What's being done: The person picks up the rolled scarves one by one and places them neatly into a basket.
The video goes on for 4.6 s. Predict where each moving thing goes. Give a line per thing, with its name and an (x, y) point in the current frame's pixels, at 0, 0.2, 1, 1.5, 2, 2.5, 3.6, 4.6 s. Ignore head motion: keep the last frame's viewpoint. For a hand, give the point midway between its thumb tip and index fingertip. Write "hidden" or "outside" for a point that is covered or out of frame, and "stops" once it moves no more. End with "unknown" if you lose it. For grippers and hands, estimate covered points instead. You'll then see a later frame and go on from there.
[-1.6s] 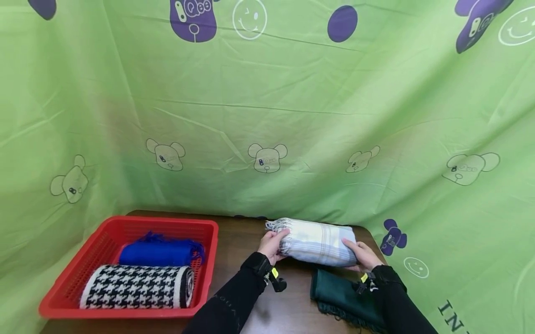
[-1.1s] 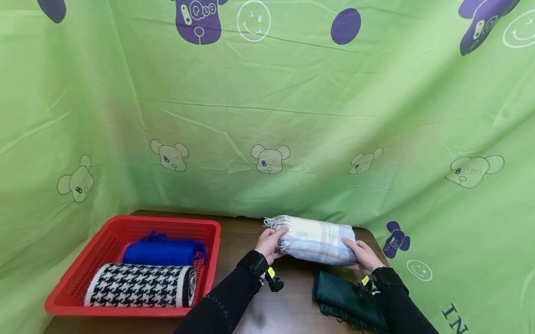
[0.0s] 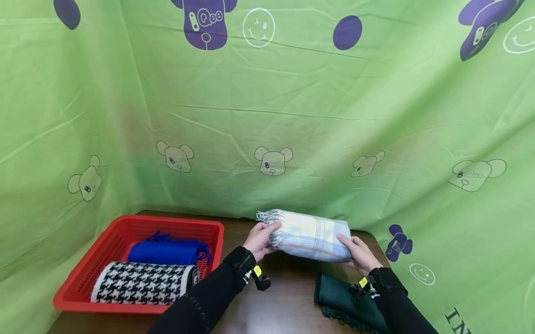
white and light blue plaid scarf: (308, 236) (307, 235) (296, 233) (286, 229) (277, 227) (267, 224) (242, 221) (216, 221)
left hand: (281, 228) (279, 227) (266, 225) (256, 222) (245, 220) (236, 219) (209, 215) (182, 212)
right hand: (347, 240) (345, 239) (335, 236) (325, 232) (316, 228) (308, 226) (283, 223) (259, 222)

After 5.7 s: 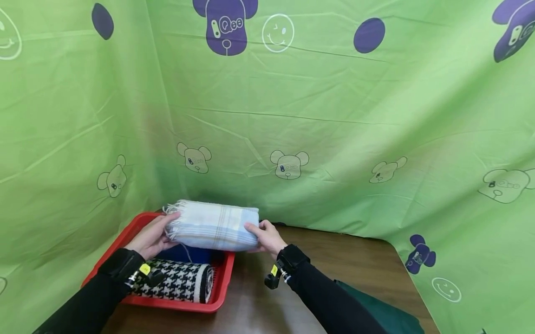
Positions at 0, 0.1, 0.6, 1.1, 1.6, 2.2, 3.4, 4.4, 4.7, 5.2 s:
white and light blue plaid scarf: (214, 225) (213, 225) (205, 225) (194, 225) (187, 226) (181, 230) (179, 235) stops
left hand: (183, 214) (182, 215) (174, 214) (162, 214) (155, 215) (147, 218) (146, 225) (147, 228) (144, 229) (139, 222)
right hand: (255, 229) (254, 229) (247, 229) (237, 229) (230, 230) (220, 237) (210, 238) (214, 236) (221, 233) (232, 226)

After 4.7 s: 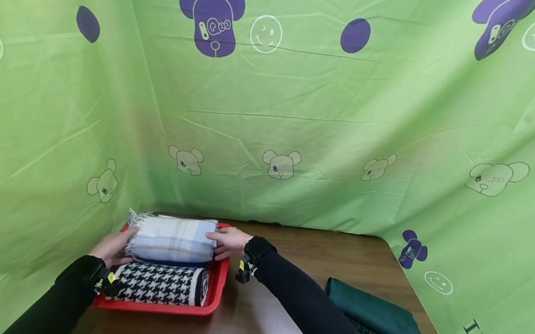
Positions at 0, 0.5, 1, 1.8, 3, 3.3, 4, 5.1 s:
left hand: (136, 234) (130, 227) (138, 211) (176, 202) (220, 203) (229, 205) (251, 211) (277, 225)
right hand: (215, 236) (226, 228) (238, 219) (262, 212) (287, 214) (294, 216) (311, 221) (332, 231)

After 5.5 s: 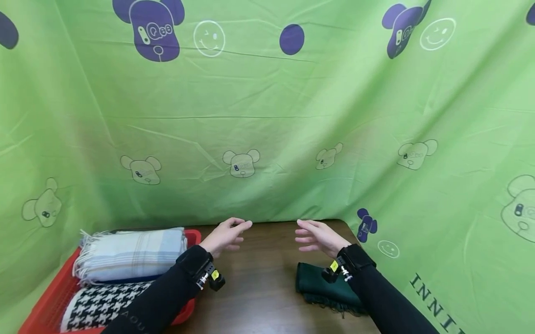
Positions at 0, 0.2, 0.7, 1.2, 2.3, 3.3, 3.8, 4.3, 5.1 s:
left hand: (253, 225) (258, 227) (268, 232) (275, 236) (288, 247) (301, 256) (304, 263) (305, 268) (308, 271)
right hand: (304, 224) (310, 226) (320, 230) (332, 236) (357, 247) (377, 253) (382, 259) (385, 267) (388, 280)

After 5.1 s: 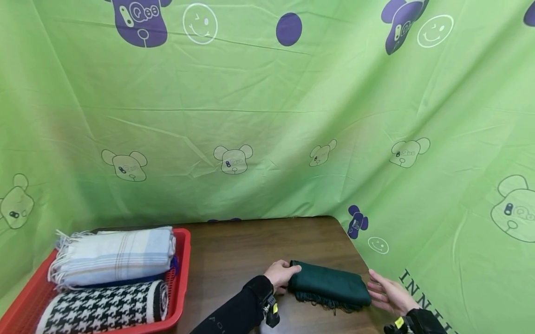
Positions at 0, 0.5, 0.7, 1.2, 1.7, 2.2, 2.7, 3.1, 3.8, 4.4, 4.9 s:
dark green fringed scarf: (329, 284) (329, 284) (329, 284) (329, 284) (329, 283) (328, 283) (329, 282) (328, 281) (322, 276) (318, 273) (314, 268)
left hand: (301, 270) (301, 271) (302, 271) (304, 274) (302, 275) (302, 275) (305, 275) (305, 274) (297, 268) (296, 264) (289, 259)
right hand: (379, 277) (376, 283) (374, 282) (367, 281) (361, 283) (362, 283) (361, 285) (361, 284) (355, 276) (351, 272) (346, 267)

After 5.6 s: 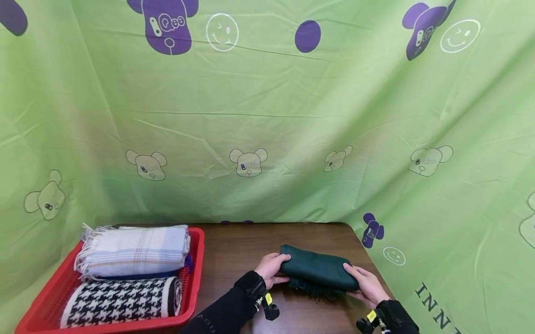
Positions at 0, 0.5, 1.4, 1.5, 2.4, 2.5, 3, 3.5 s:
dark green fringed scarf: (319, 269) (314, 265) (307, 261) (305, 260) (296, 255) (294, 255) (288, 252) (283, 250)
left hand: (294, 258) (291, 255) (284, 251) (283, 249) (271, 246) (270, 245) (262, 242) (256, 241)
right hand: (352, 268) (349, 264) (339, 259) (338, 258) (328, 253) (326, 252) (321, 249) (317, 247)

